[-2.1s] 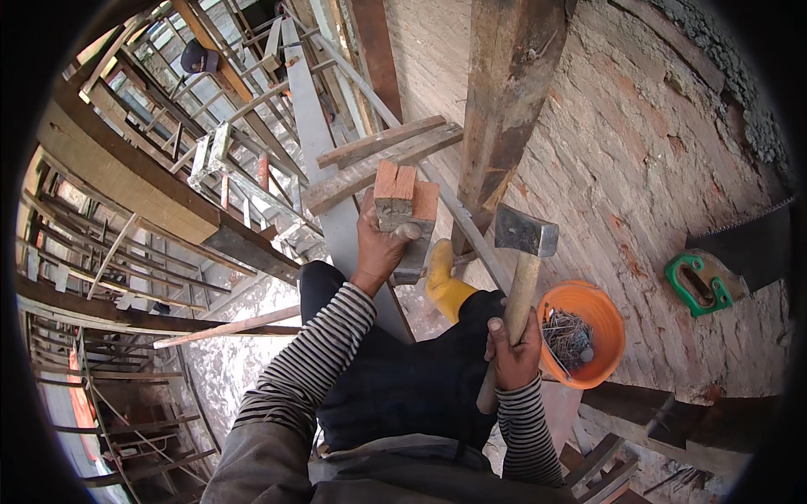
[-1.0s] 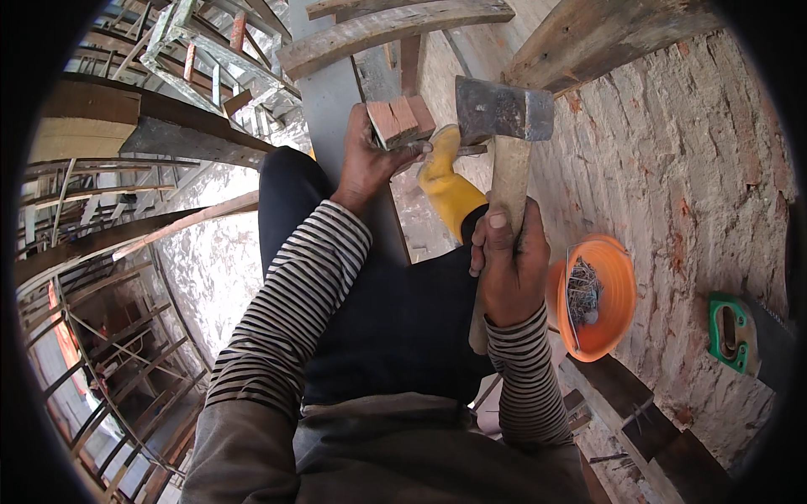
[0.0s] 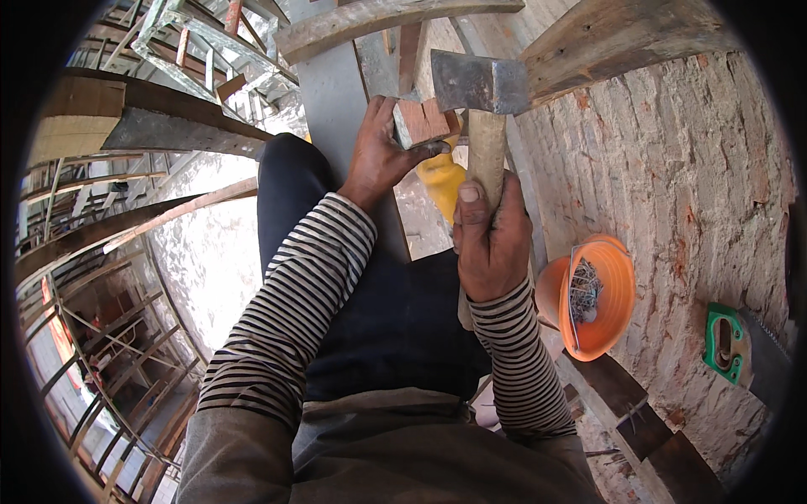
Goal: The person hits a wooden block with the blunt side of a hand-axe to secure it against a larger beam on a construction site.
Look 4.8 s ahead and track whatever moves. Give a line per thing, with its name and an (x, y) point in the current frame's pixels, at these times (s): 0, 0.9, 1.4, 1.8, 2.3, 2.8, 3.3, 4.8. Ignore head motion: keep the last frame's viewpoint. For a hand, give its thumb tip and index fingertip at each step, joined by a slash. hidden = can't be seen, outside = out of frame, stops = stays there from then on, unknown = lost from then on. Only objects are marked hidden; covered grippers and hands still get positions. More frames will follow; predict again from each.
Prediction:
hand-axe with wooden handle: (485, 157) (491, 152) (504, 157) (485, 158) (511, 174) (499, 178) (487, 175) (510, 182)
notched reddish wooden block: (424, 123) (427, 124) (435, 122) (431, 118) (431, 125) (424, 112) (422, 107) (425, 101)
left hand: (433, 147)/(416, 107) (437, 149)/(423, 107) (440, 150)/(424, 110) (443, 149)/(424, 109) (438, 152)/(421, 114) (438, 140)/(420, 102) (436, 138)/(421, 96) (442, 130)/(422, 89)
right hand: (463, 188)/(472, 180) (468, 181)/(479, 172) (480, 186)/(485, 175) (461, 183)/(480, 170) (489, 201)/(490, 191) (474, 213)/(487, 198) (463, 206)/(480, 188) (481, 224)/(502, 200)

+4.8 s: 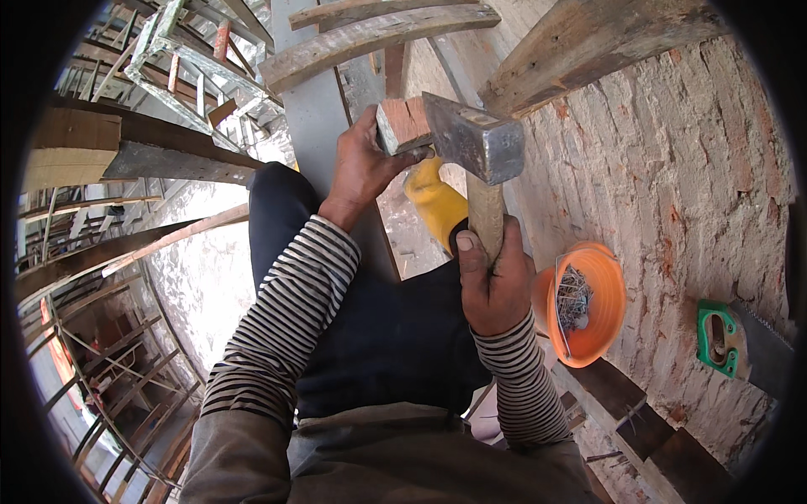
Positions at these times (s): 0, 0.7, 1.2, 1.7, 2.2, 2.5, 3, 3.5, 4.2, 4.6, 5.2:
hand-axe with wooden handle: (485, 202) (478, 181) (472, 196) (504, 195) (510, 184) (473, 170) (498, 167) (527, 175) (481, 157) (476, 160) (480, 167)
right hand: (459, 244)/(479, 219) (456, 221)/(479, 201) (454, 228)/(469, 219) (475, 225)/(483, 216) (468, 212)/(487, 190) (448, 200)/(469, 186) (469, 194)/(473, 190) (481, 198)/(492, 184) (456, 180)/(452, 187) (450, 190)/(467, 175) (473, 160)/(452, 179)

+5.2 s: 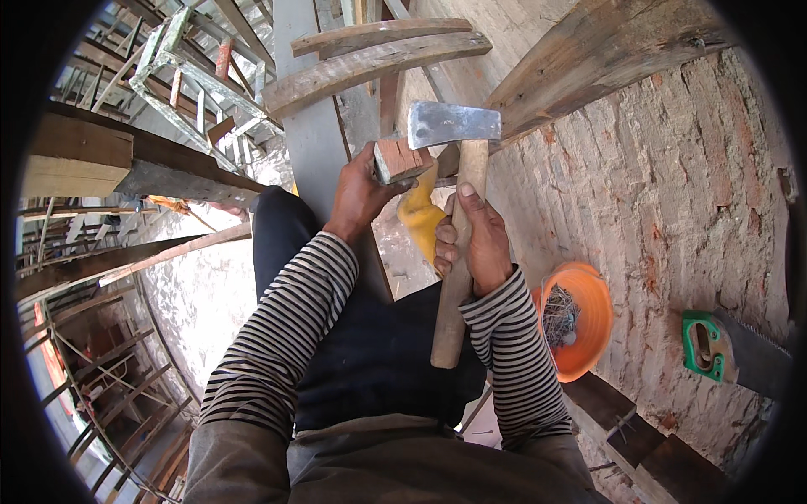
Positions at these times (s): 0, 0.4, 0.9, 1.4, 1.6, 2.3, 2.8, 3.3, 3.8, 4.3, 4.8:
hand-axe with wooden handle: (468, 195) (462, 193) (451, 196) (480, 196) (490, 228) (490, 224) (477, 207) (460, 213) (510, 209) (477, 206) (463, 209)
right hand: (462, 189)/(442, 207) (442, 218)/(453, 211) (431, 224)/(448, 212) (458, 223)/(451, 220) (450, 245)/(461, 231) (451, 243)/(462, 227) (464, 215)/(457, 229) (442, 233)/(457, 226) (485, 234)/(479, 231) (458, 218)/(451, 223) (439, 235)/(454, 222)

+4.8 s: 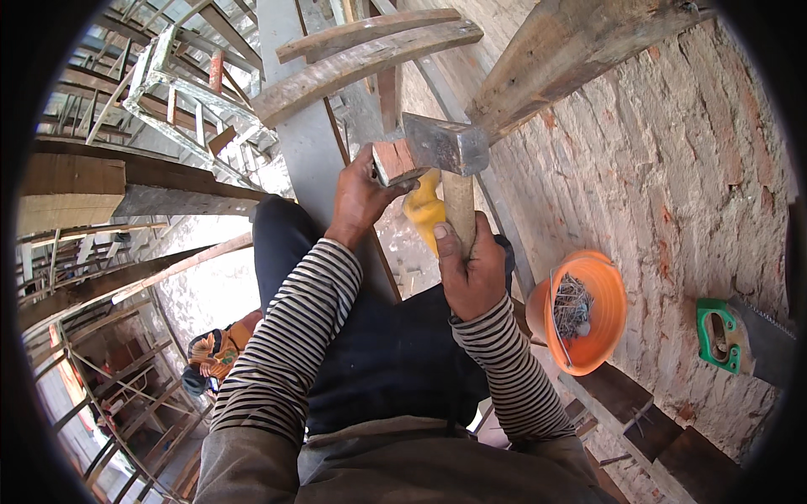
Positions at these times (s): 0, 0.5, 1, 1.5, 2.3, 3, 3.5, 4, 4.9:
hand-axe with wooden handle: (459, 204) (461, 202) (458, 203) (468, 215) (470, 198) (500, 196) (501, 204) (443, 206) (463, 209)
notched reddish wooden block: (397, 163) (403, 162) (394, 166) (390, 170) (392, 168) (384, 158) (390, 163) (380, 162) (396, 167)
right hand: (435, 233)/(451, 218) (443, 228)/(455, 219) (444, 228)/(451, 226) (440, 242)/(454, 225) (457, 208)/(442, 218) (476, 221)/(471, 217) (456, 231)/(466, 212) (430, 242)/(445, 227) (441, 242)/(458, 224)

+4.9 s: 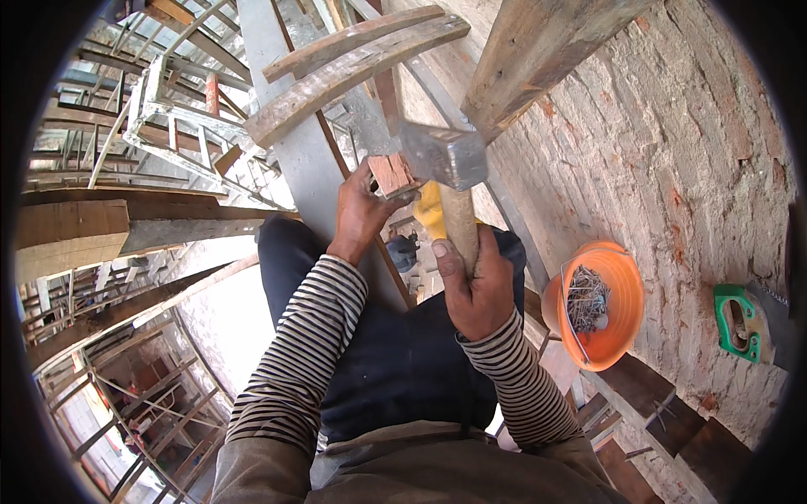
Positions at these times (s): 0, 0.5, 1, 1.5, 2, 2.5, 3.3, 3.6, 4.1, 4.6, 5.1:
hand-axe with wooden handle: (458, 214) (463, 205) (479, 199) (438, 220) (461, 213) (466, 221) (438, 217) (469, 213) (443, 210) (500, 216) (441, 209)
notched reddish wooden block: (393, 175) (388, 177) (378, 181) (367, 180) (360, 178) (374, 182) (368, 185) (377, 183) (360, 182) stops
left hand: (412, 199)/(393, 166) (405, 200)/(388, 169) (397, 200)/(382, 177) (395, 200)/(384, 176) (383, 197)/(373, 173) (396, 204)/(387, 177) (395, 202)/(384, 178) (395, 203)/(386, 175) (388, 200)/(374, 176) (381, 204)/(372, 179) (388, 197)/(378, 176)
right hand: (437, 251)/(456, 230) (446, 235)/(452, 234) (449, 232)/(454, 220) (426, 247)/(445, 231) (445, 249)/(460, 228) (443, 250)/(458, 220) (424, 249)/(444, 232) (446, 248)/(462, 226) (433, 241)/(454, 225) (464, 246)/(479, 217) (433, 239)/(450, 222)

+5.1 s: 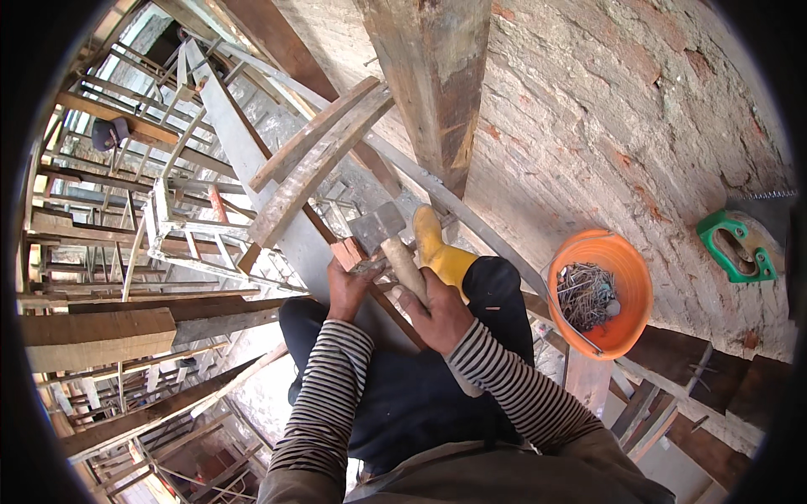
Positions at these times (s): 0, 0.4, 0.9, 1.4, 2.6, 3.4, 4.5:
hand-axe with wooden handle: (402, 265) (402, 261) (397, 264) (493, 251) (483, 287) (419, 256) (414, 242)
notched reddish wooden block: (354, 257) (360, 256) (367, 258) (281, 215) (450, 328) (381, 267) (373, 244)
left hand: (378, 264)/(364, 249) (385, 261)/(372, 244) (390, 270)/(378, 245) (274, 205)/(240, 179) (417, 295)/(443, 286) (374, 248)/(400, 266) (355, 237)/(373, 246)
right hand: (400, 291)/(416, 272) (403, 292)/(418, 268) (392, 299)/(407, 273) (458, 297)/(479, 258) (458, 309)/(461, 293) (375, 288)/(396, 246) (364, 217)/(375, 205)

